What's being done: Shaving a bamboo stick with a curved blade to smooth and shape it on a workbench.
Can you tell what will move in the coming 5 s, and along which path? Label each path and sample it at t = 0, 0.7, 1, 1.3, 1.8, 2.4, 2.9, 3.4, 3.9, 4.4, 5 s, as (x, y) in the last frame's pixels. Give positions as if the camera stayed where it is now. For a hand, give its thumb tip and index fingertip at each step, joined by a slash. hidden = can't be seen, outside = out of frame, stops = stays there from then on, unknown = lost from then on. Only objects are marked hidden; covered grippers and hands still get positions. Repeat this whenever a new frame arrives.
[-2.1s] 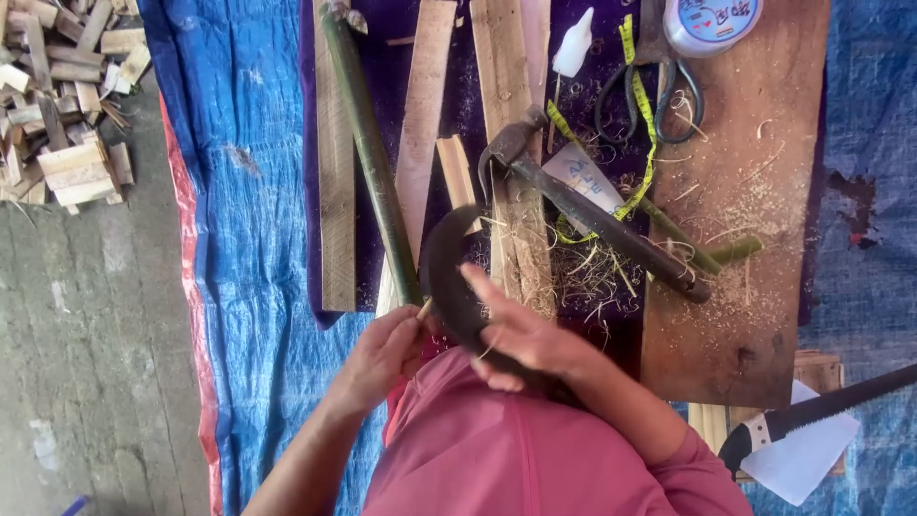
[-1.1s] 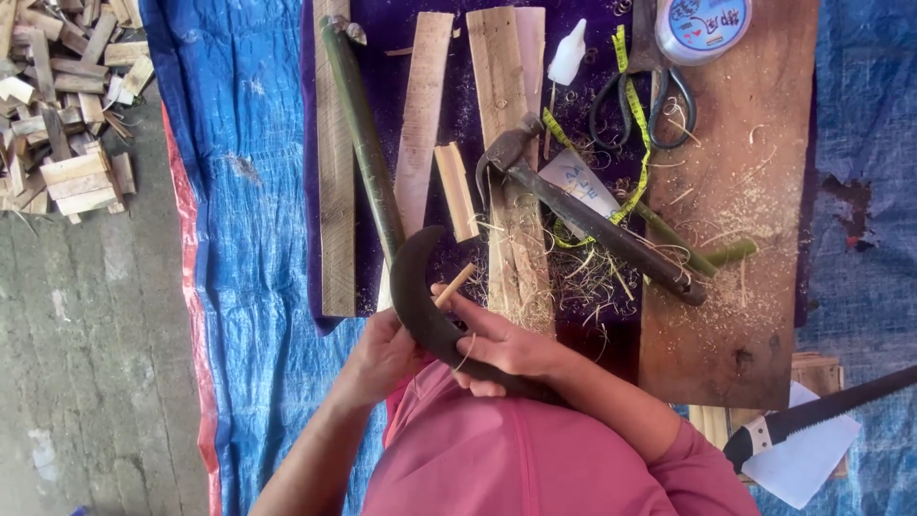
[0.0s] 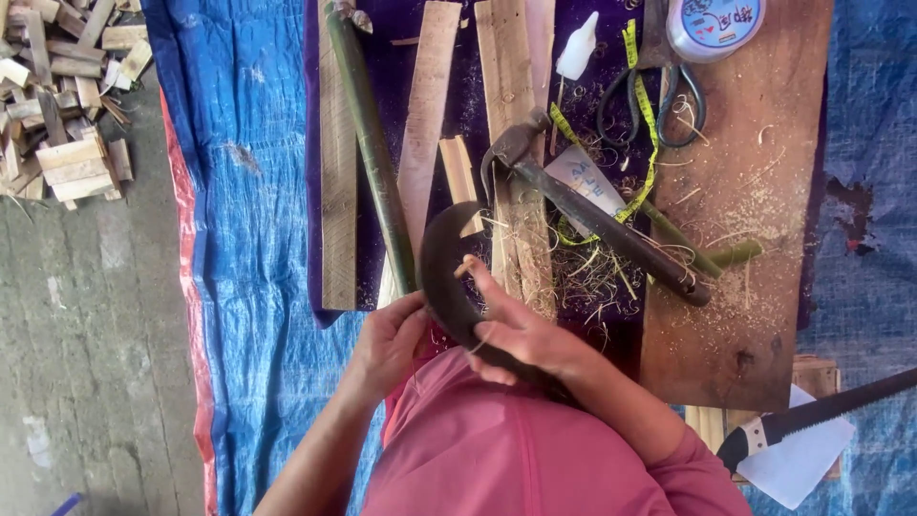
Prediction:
dark curved billhook blade: (454, 310) (473, 281) (461, 306) (461, 300) (532, 267) (555, 259) (448, 310) (462, 305) (473, 279) (454, 312) (448, 316)
thin pale bamboo stick: (458, 272) (440, 306) (424, 302) (437, 308) (425, 305) (428, 307) (462, 284) (426, 306) (448, 312) (470, 289) (465, 285)
left hand: (425, 315)/(447, 300) (412, 330)/(445, 316) (411, 317)/(430, 291) (423, 325)/(449, 317) (401, 341)/(423, 314) (396, 335)/(415, 312) (430, 314)/(451, 319) (412, 324)/(431, 302) (422, 336)/(446, 322) (435, 327)/(451, 319) (435, 324)/(448, 333)
right hand: (473, 323)/(463, 253) (501, 295)/(477, 250) (484, 318)/(462, 251) (486, 307)/(453, 282) (540, 261)/(519, 201) (557, 260)/(539, 212) (474, 319)/(440, 291) (484, 316)/(468, 258) (493, 296)/(469, 265) (481, 325)/(447, 297) (474, 324)/(450, 272)

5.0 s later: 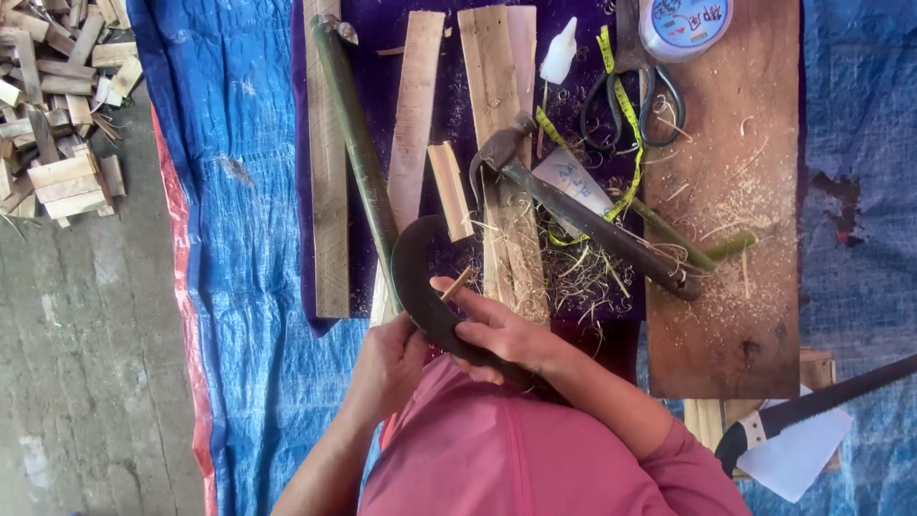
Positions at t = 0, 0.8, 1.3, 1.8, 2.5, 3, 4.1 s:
dark curved billhook blade: (436, 321) (430, 328) (478, 287) (484, 301) (488, 290) (496, 288) (490, 295)
thin pale bamboo stick: (451, 290) (444, 298) (437, 315) (465, 303) (462, 294) (459, 281) (496, 260)
left hand: (423, 330)/(437, 338) (414, 324)/(443, 336) (415, 338)/(439, 321) (469, 309)/(470, 317) (455, 298)/(482, 323) (467, 294)/(480, 270) (446, 286)/(459, 269)
right hand: (462, 328)/(436, 277) (458, 335)/(421, 295) (502, 301)/(464, 252) (506, 313)/(466, 274) (517, 311)/(477, 270) (527, 312)/(476, 265) (501, 303)/(475, 253)

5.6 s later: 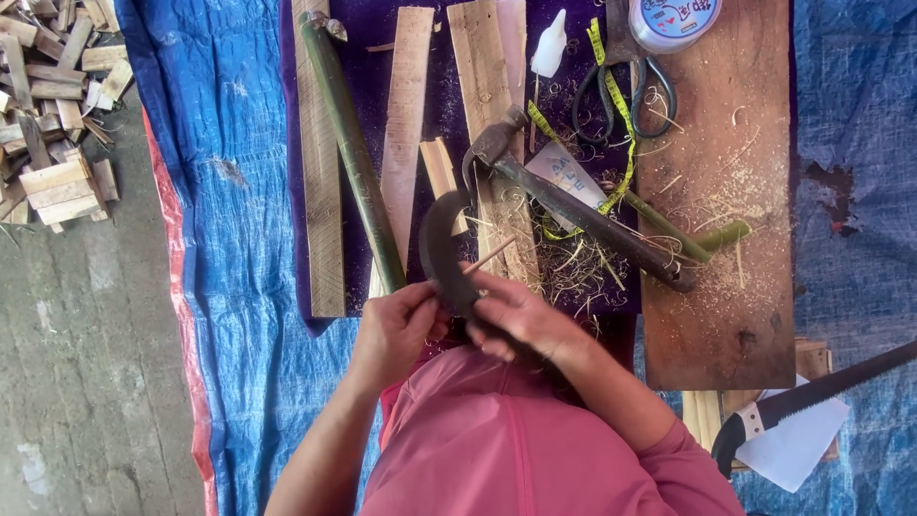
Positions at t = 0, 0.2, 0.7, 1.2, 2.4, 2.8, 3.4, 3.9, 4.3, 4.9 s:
dark curved billhook blade: (456, 292) (547, 258) (440, 312) (511, 303) (478, 325) (574, 286) (614, 280) (502, 321) (497, 325) (583, 285)
thin pale bamboo stick: (479, 264) (431, 274) (473, 281) (455, 301) (505, 281) (467, 294) (458, 306) (515, 294) (509, 287) (476, 320)
left hand: (434, 300)/(447, 290) (391, 317)/(408, 298) (429, 309)/(444, 327) (430, 312)/(456, 304) (463, 308)/(481, 315) (434, 318)/(454, 302) (419, 335)/(448, 328) (454, 313)/(476, 329) (458, 306)/(484, 310) (434, 339)/(465, 327)
right hand: (479, 302)/(452, 270) (547, 252)/(533, 203) (461, 323)/(437, 278) (518, 318)/(489, 267) (490, 346)/(477, 276) (581, 306)/(564, 237) (617, 291)/(606, 230) (521, 350)/(490, 297) (516, 350)/(512, 270) (588, 292)/(569, 308)

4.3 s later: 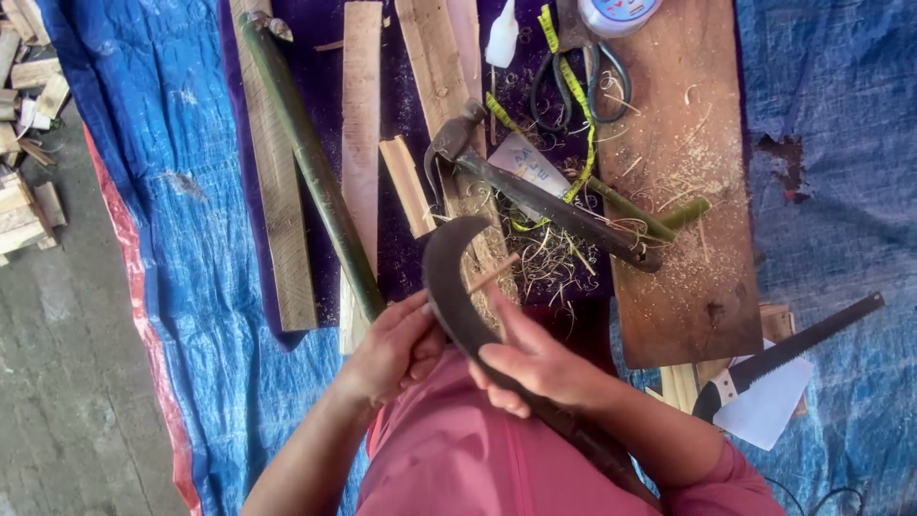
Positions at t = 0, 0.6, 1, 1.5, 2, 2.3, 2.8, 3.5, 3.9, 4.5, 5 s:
dark curved billhook blade: (466, 327) (546, 279) (474, 321) (615, 265) (550, 271) (469, 315) (617, 264) (527, 277) (461, 325) (453, 327) (489, 302)
thin pale bamboo stick: (477, 285) (446, 323) (493, 277) (440, 285) (454, 304) (482, 271) (417, 314) (455, 312) (474, 287) (468, 288) (433, 300)
left hand: (427, 310)/(454, 311) (404, 347)/(435, 331) (453, 303)/(478, 301) (399, 314)/(423, 293) (407, 326)/(440, 312) (438, 299)/(454, 317) (383, 337)/(410, 314) (417, 332)/(417, 366) (433, 313)/(415, 343) (434, 327)/(426, 357) (414, 319)/(409, 357)
right hand: (487, 351)/(477, 269) (552, 286)/(536, 302) (489, 342)/(463, 275) (620, 271)/(602, 283) (559, 291)/(552, 232) (481, 341)/(474, 260) (619, 271)/(609, 211) (538, 300)/(531, 239) (478, 348)/(455, 286) (469, 351)/(447, 283) (503, 326)/(487, 251)

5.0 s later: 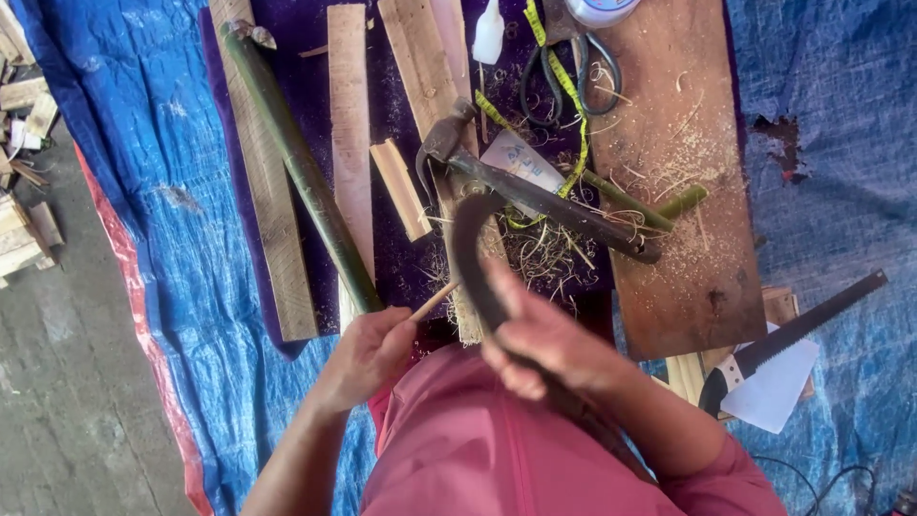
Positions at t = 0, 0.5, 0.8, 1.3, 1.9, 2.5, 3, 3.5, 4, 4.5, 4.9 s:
dark curved billhook blade: (486, 304) (507, 277) (445, 323) (442, 327) (529, 278) (524, 281) (448, 328) (501, 288) (471, 297) (491, 274) (444, 314)
thin pale bamboo stick: (430, 304) (430, 293) (456, 286) (451, 281) (421, 308) (428, 292) (469, 280) (431, 295) (438, 306) (411, 305) (449, 272)
left hand: (411, 324)/(408, 363) (403, 325)/(386, 359) (425, 325)/(404, 347) (425, 316)/(425, 329) (384, 333)/(371, 366) (395, 325)/(402, 356) (445, 307)/(445, 336) (407, 327)/(423, 319) (426, 327)/(437, 306) (393, 338)/(404, 319) (416, 301)/(437, 316)
right hand: (500, 328)/(481, 252) (506, 301)/(488, 251) (465, 344)/(430, 299) (461, 349)/(435, 279) (535, 294)/(513, 235) (532, 293)/(507, 235) (468, 353)/(438, 287) (510, 307)/(488, 233) (485, 323)/(460, 317) (500, 288)/(480, 225) (457, 332)/(437, 266)

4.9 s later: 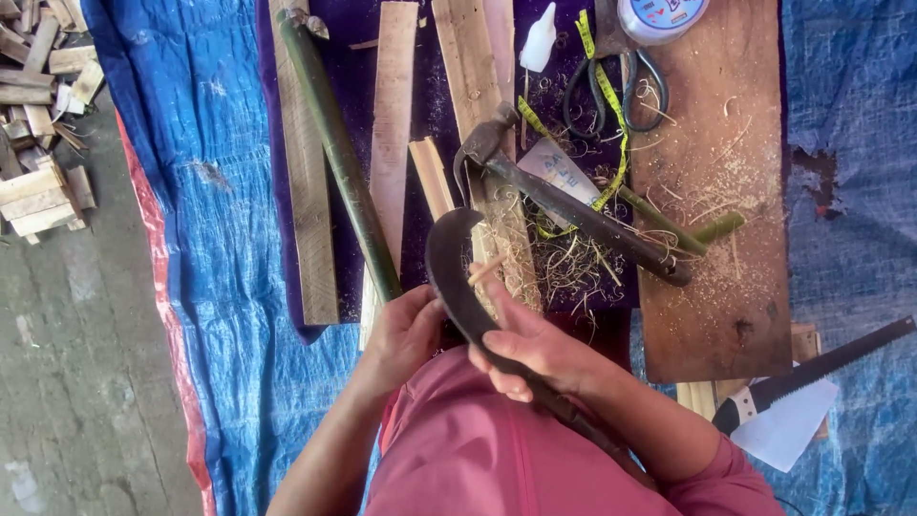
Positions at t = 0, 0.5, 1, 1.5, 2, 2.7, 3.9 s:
dark curved billhook blade: (470, 317) (556, 270) (474, 307) (451, 318) (473, 306) (467, 321) (553, 299)
thin pale bamboo stick: (477, 275) (426, 295) (442, 306) (460, 282) (432, 303) (477, 292) (485, 248)
left hand: (443, 301)/(461, 317) (396, 326)/(419, 329) (429, 316)/(452, 316) (438, 314)/(447, 308) (418, 322)/(431, 307) (433, 320)/(455, 326) (496, 263)/(507, 253)
right hand: (483, 336)/(466, 268) (557, 281)/(540, 222) (488, 326)/(456, 295) (469, 336)/(441, 279) (485, 326)/(461, 267) (482, 345)/(450, 326) (558, 290)/(528, 291)

